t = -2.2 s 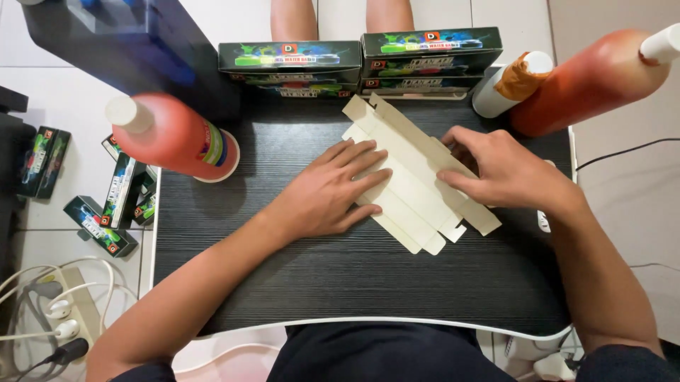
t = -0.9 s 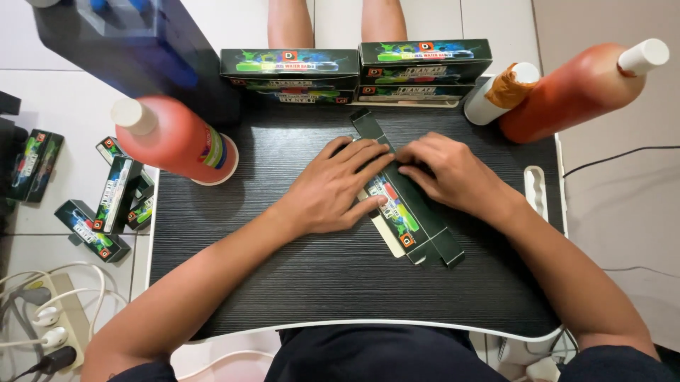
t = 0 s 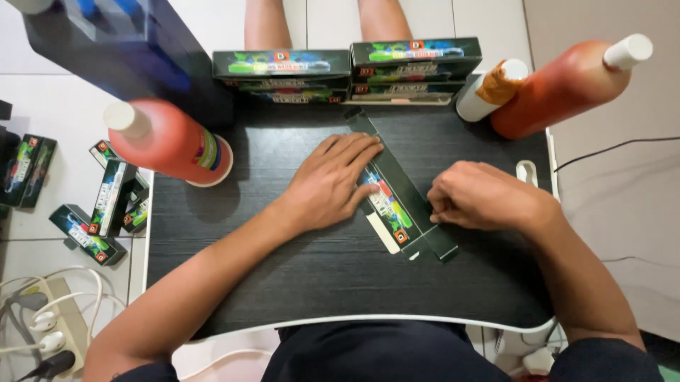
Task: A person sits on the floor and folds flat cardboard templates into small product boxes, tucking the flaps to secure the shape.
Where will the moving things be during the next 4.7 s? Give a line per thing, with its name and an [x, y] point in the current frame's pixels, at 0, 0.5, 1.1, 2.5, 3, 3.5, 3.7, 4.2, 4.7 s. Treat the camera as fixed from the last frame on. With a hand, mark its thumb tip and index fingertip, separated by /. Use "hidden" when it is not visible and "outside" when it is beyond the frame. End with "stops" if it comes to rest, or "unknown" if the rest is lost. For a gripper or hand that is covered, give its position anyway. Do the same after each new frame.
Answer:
black printed cardboard box template with cream inside: [395, 197] [388, 195] [390, 184] [391, 207] [391, 212] stops
left hand: [380, 187]/[378, 145] [365, 167]/[380, 129] [348, 161]/[343, 107] [368, 179]/[364, 126] [365, 176]/[366, 126] [367, 188]/[376, 135] [363, 183]/[374, 136] [365, 184]/[378, 139] [366, 183]/[380, 139]
right hand: [442, 220]/[450, 218] [387, 231]/[389, 159] [407, 208]/[408, 113] [393, 160]/[405, 124] [409, 144]/[408, 137] [401, 142]/[394, 143] [406, 143]/[399, 143] [400, 142]/[397, 139] [403, 138]/[401, 138]

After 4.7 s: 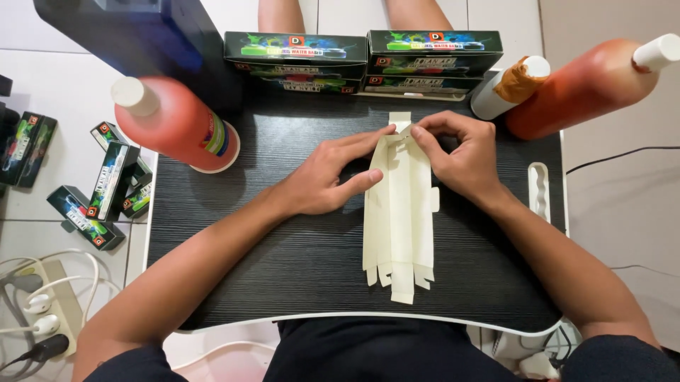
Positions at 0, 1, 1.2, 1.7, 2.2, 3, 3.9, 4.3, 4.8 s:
left hand: [376, 174]/[392, 129] [379, 172]/[397, 132] [382, 174]/[392, 125] [385, 158]/[385, 123] [381, 160]/[384, 127] [375, 162]/[386, 127] [377, 160]/[396, 127] [377, 160]/[395, 134] [382, 163]/[398, 130]
right hand: [415, 130]/[412, 130] [408, 130]/[407, 134] [409, 135]/[408, 136] [407, 129]/[404, 131] [413, 123]/[407, 121] [410, 123]/[406, 123] [415, 122]/[414, 121] [406, 135]/[410, 131] [417, 144]/[412, 136]

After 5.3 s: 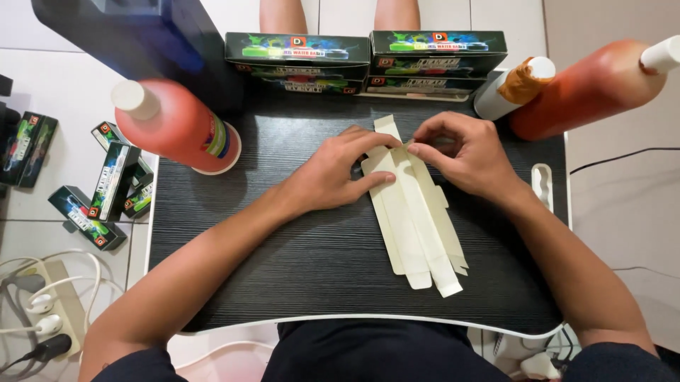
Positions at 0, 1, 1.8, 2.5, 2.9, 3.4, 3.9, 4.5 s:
black printed cardboard box template with cream inside: [412, 210] [409, 204] [396, 214] [396, 212] [405, 207] stops
left hand: [391, 177]/[396, 144] [362, 147]/[352, 158] [373, 176]/[376, 127] [361, 178]/[380, 127] [376, 174]/[383, 136] [379, 174]/[381, 133] [382, 175]/[391, 135] [386, 178]/[386, 138]
right hand: [413, 150]/[417, 137] [426, 211]/[409, 208] [409, 166]/[423, 135] [407, 150]/[396, 134] [407, 139]/[418, 135] [413, 135]/[410, 142] [406, 135]/[404, 141] [404, 136]/[402, 140]

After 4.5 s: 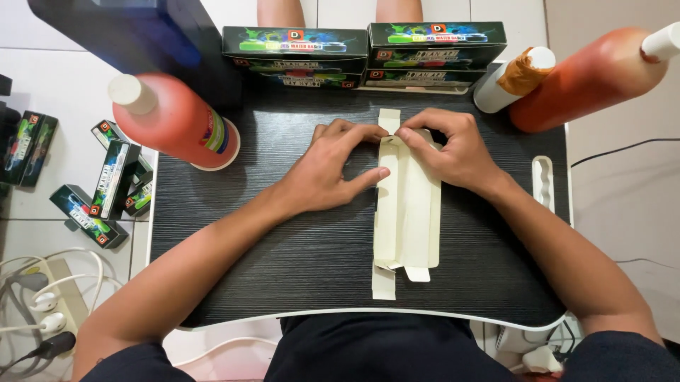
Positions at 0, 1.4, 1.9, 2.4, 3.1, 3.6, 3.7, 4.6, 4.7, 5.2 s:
black printed cardboard box template with cream inside: [406, 206] [406, 206] [406, 208] [401, 211] [407, 173] [402, 167] [400, 166] [401, 170] stops
left hand: [385, 174]/[385, 134] [385, 178]/[383, 126] [386, 171]/[382, 138] [379, 166]/[387, 142] [353, 204]/[331, 153] [335, 151]/[345, 126] [336, 156]/[348, 137] [334, 156]/[340, 144] [334, 160]/[340, 148] [335, 163]/[336, 148]
right hand: [404, 131]/[401, 135] [396, 138]/[401, 118] [401, 142]/[401, 138] [400, 144]/[405, 143] [467, 146]/[484, 150] [460, 151]/[475, 153] [460, 150]/[471, 149] [462, 151]/[460, 144] [462, 153]/[460, 146] [460, 153]/[461, 155]

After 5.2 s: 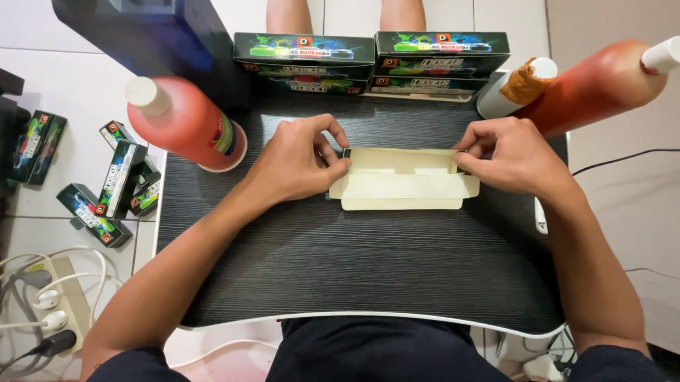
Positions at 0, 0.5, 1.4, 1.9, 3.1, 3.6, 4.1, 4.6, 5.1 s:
black printed cardboard box template with cream inside: [404, 178] [397, 181] [397, 176] [397, 179] [395, 175] [397, 163] stops
left hand: [340, 166]/[341, 152] [339, 162]/[338, 155] [336, 160]/[343, 158] [334, 167]/[346, 164] [310, 179]/[334, 165] [325, 171]/[337, 158] [322, 165]/[337, 155] stops
right hand: [463, 159]/[464, 161] [454, 165]/[447, 159] [452, 169]/[458, 162] [473, 178]/[456, 160] [478, 172]/[455, 157] [471, 179]/[454, 160] [476, 166]/[455, 161] [474, 163]/[460, 153] [472, 189]/[455, 160]

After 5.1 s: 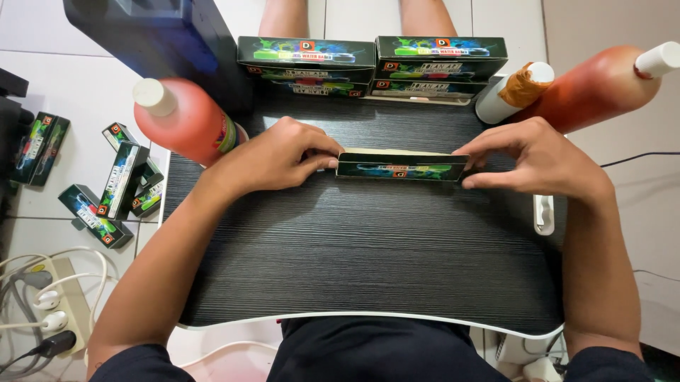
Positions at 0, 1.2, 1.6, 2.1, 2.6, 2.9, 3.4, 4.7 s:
left hand: [328, 166]/[339, 158] [330, 162]/[342, 153] [328, 164]/[351, 131] [348, 173]/[353, 134] [347, 178]/[358, 149] [350, 179]/[355, 149] [346, 177]/[352, 149] [350, 174]/[359, 146]
right hand: [472, 190]/[457, 162] [467, 172]/[460, 150] [467, 152]/[464, 144] [467, 157]/[455, 137] [460, 170]/[457, 148] [461, 156]/[455, 149] [459, 155]/[456, 148] [454, 163]/[451, 150]

